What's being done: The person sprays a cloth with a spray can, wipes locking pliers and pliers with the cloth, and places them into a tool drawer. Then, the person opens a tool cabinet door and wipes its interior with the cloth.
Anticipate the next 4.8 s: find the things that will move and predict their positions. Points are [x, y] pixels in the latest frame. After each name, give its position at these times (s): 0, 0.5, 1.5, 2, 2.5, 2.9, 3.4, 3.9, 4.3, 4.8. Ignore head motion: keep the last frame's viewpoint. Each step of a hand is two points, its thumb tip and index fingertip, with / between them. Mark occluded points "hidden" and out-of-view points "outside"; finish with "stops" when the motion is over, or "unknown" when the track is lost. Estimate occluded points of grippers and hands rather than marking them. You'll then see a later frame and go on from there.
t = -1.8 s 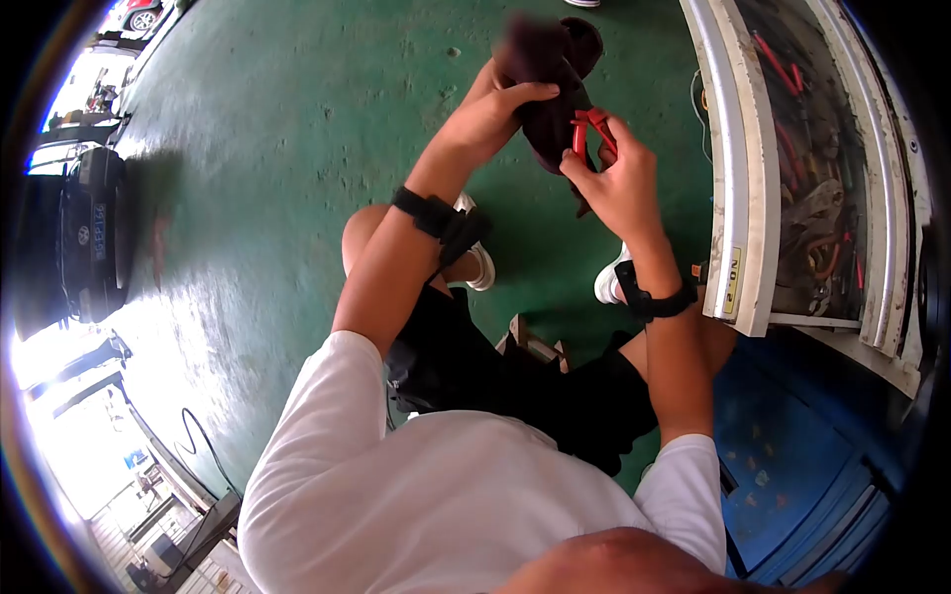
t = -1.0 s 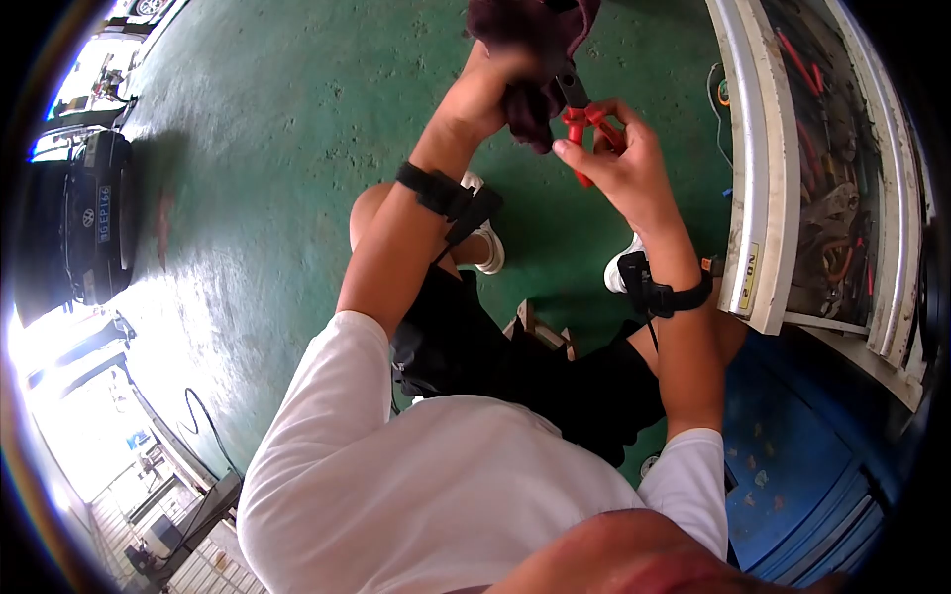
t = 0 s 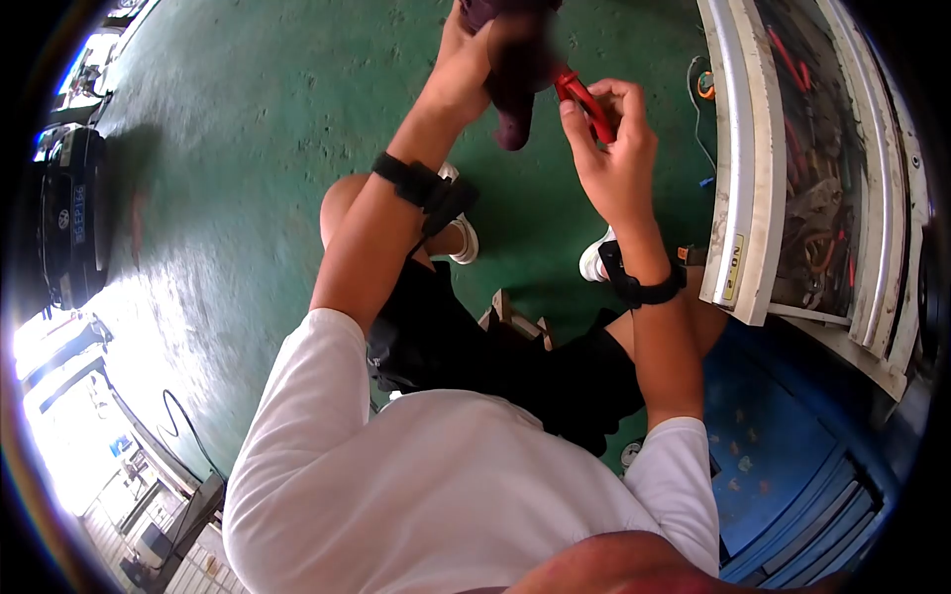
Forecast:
red-handled long-nose pliers: [569, 83] [533, 79] [581, 96] [579, 83] [569, 85] [577, 82] [593, 72] [613, 58] [570, 62] [551, 64]
maroon cloth: [514, 62] [485, 69] [530, 68] [517, 89] [524, 74] [525, 58] [556, 91] [530, 59] [535, 125] [539, 130]
left hand: [521, 23]/outside [439, 27]/outside [545, 15]/outside [544, 14]/[527, 6] [528, 10]/outside [541, 17]/outside [579, 48]/[573, 47] [495, 10]/[550, 28] [591, 92]/[593, 85] [586, 75]/[583, 75]
right hand: [564, 107]/[591, 92] [546, 115]/[583, 91] [556, 130]/[582, 103] [580, 129]/[599, 86] [591, 129]/[562, 108] [580, 122]/[592, 78] [564, 115]/[603, 76] [569, 99]/[605, 96] [550, 110]/[583, 82] [565, 105]/[578, 81]

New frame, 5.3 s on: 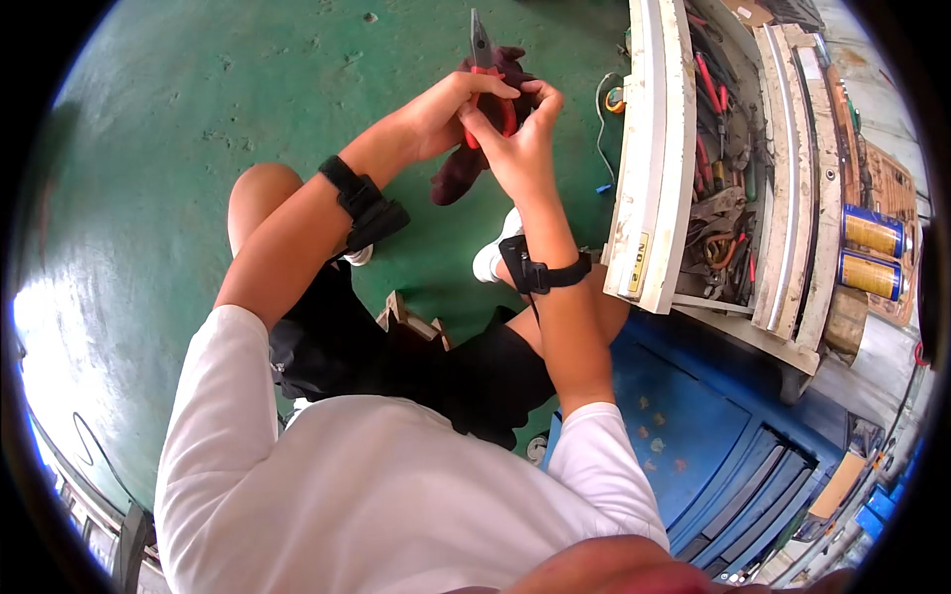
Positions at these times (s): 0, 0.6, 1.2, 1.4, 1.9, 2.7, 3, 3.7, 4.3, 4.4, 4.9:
red-handled long-nose pliers: [484, 74] [481, 100] [430, 52] [457, 46] [474, 61] [466, 52] [470, 65] [479, 46] [477, 85] [455, 89] [470, 88]
maroon cloth: [473, 148] [506, 89] [536, 111] [479, 151] [474, 150] [492, 164] [503, 138] [487, 101] [498, 126] [485, 134] [479, 153]
left hand: [511, 86]/[514, 99] [511, 135]/[515, 127] [458, 40]/[460, 46] [494, 54]/[475, 29] [507, 85]/[481, 56] [470, 84]/[447, 52] [464, 90]/[442, 59] [470, 64]/[454, 42] [447, 92]/[453, 86] [440, 100]/[442, 95] [450, 98]/[456, 82]
right hand: [462, 111]/[524, 84] [523, 87]/[533, 87] [555, 80]/[583, 87] [485, 94]/[499, 92] [503, 97]/[495, 102] [490, 116]/[509, 116] [558, 102]/[561, 73] [528, 86]/[538, 38] [524, 91]/[552, 75] [508, 102]/[540, 79] [519, 107]/[547, 93]

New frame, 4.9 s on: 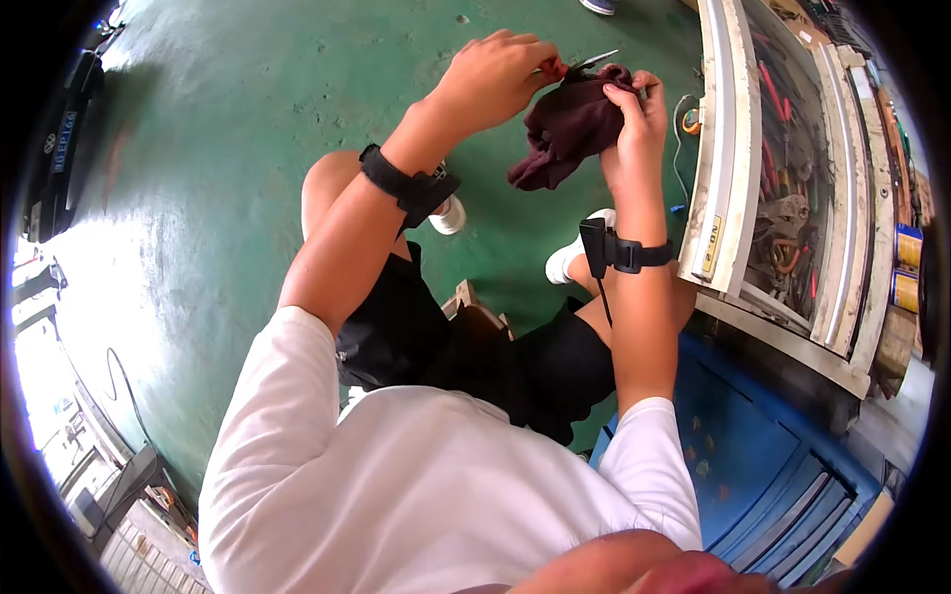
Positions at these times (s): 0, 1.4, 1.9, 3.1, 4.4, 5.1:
red-handled long-nose pliers: [566, 70] [541, 82] [519, 62] [531, 41] [546, 47] [557, 49]
maroon cloth: [572, 126] [568, 122] [578, 108] [531, 162] [583, 133] [611, 124]
left hand: [549, 77]/[554, 64] [524, 101]/[538, 74] [526, 102]/[511, 61] [558, 85]/[524, 33] [571, 63]/[557, 77] [557, 65]/[555, 80]
right hand: [609, 88]/[632, 79] [597, 82]/[624, 75] [610, 71]/[626, 57] [529, 96]/[518, 95] [612, 92]/[635, 93] [641, 103]/[653, 91]

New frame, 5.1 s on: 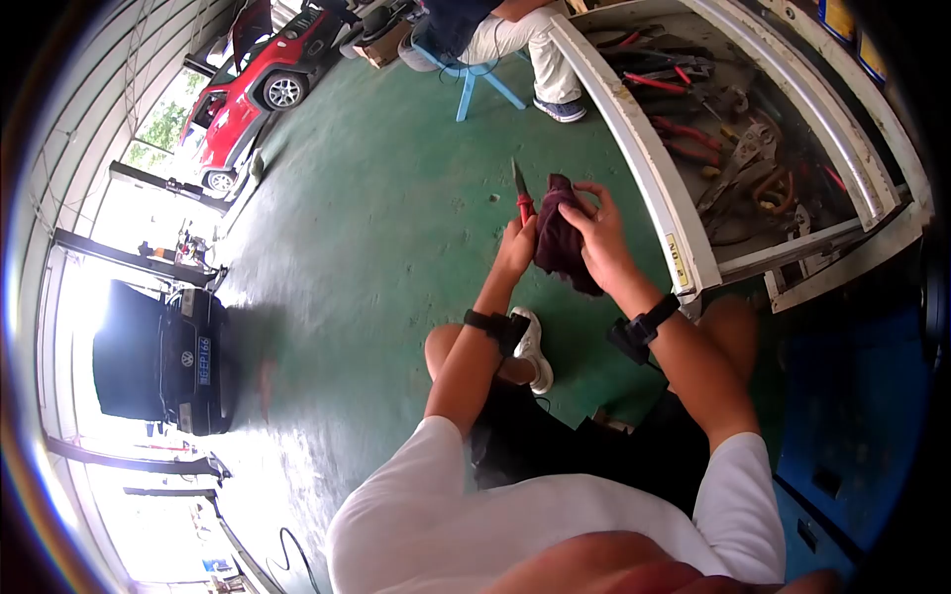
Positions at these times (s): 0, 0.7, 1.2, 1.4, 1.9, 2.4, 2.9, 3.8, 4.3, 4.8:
red-handled long-nose pliers: [525, 200] [548, 237] [543, 226] [539, 219] [509, 208] [489, 212] [664, 116] [693, 137] [706, 148] [706, 148]
maroon cloth: [562, 235] [568, 273] [560, 246] [573, 245] [555, 241] [513, 249] [795, 448] [797, 579] [777, 554] [765, 538]
left hand: [530, 212]/[542, 220] [548, 269]/[552, 270] [545, 240]/[544, 227] [536, 228]/[527, 216] [522, 223]/[499, 214] [505, 223]/[502, 192] [681, 150]/[662, 116] [712, 131]/[717, 100] [849, 481]/[862, 475] [830, 463]/[833, 459]
right hand: [564, 206]/[574, 187] [563, 227]/[550, 242] [563, 204]/[553, 209] [589, 192]/[575, 198] [564, 204]/[551, 210] [483, 232]/[498, 218] [871, 413]/[866, 380] unknown

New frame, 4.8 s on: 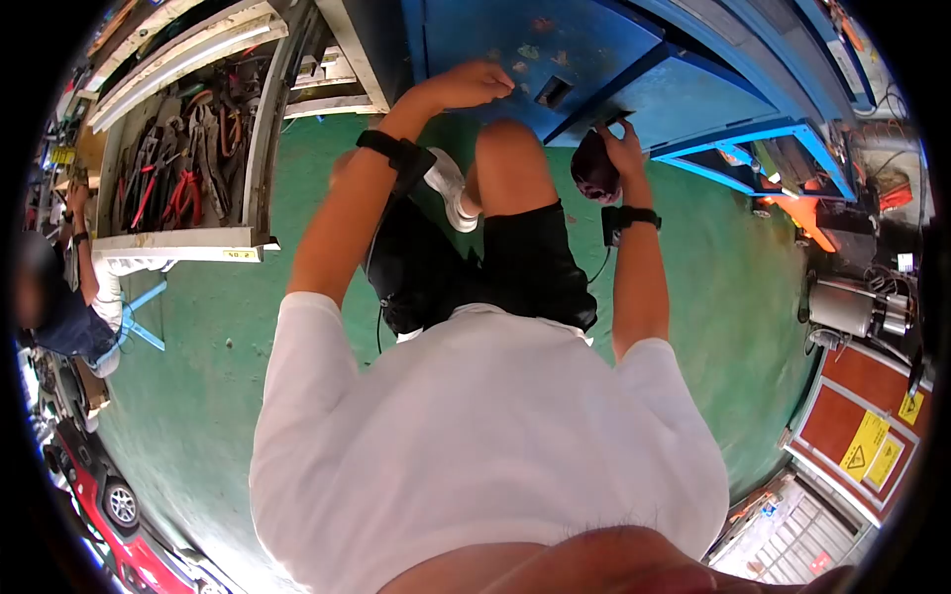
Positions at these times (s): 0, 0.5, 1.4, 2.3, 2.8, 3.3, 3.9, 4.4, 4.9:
maroon cloth: [594, 166] [618, 234] [664, 282] [682, 247] [602, 162] [380, 183] [416, 85] [410, 106] [449, 83]
blue cabinet door with sticker marks: [532, 52] [515, 44] [466, 74] [403, 94] [381, 128] [378, 132] [382, 126] [377, 129] [377, 139]
plain blue cabinet door: [676, 101] [686, 159] [708, 186] [726, 196] [716, 197] stops
left hand: [509, 96]/[513, 89] [548, 103]/[542, 94] [497, 176]/[487, 156] [411, 215]/[366, 196] [344, 208]/[263, 205] [236, 121]/[214, 109] [310, 75]/[271, 59] [322, 86]/[282, 67] [320, 90]/[294, 68]
right hand: [599, 124]/[617, 121] [615, 199]/[643, 178] [688, 252]/[697, 256] [733, 237]/[719, 215] [628, 129]/[628, 109] [366, 174]/[357, 162] [412, 57]/[414, 37] [401, 82]/[392, 64] [463, 33]/[453, 23]

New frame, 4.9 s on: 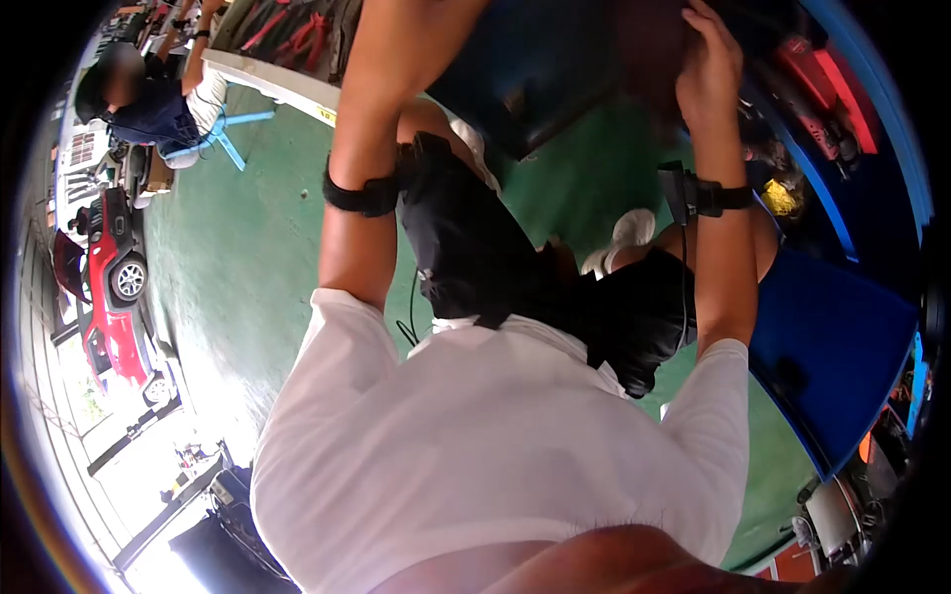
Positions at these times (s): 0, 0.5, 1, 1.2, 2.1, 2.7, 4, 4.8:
maroon cloth: [654, 56] [558, 58] [528, 61] [526, 66] [527, 61] [603, 51] [598, 31] outside
blue cabinet door with sticker marks: [542, 67] [524, 30] [511, 41] [515, 37] [510, 39] [498, 49] [522, 24] [527, 16]
left hand: outside outside outside outside outside [427, 24]/outside [432, 37]/[400, 1] [432, 42]/[403, 2]
right hand: [693, 12]/outside [547, 68]/[564, 55] [530, 52]/[532, 28] [537, 75]/[521, 61] [524, 87]/[500, 68] [610, 56]/[596, 29] [583, 32]/[617, 18] outside

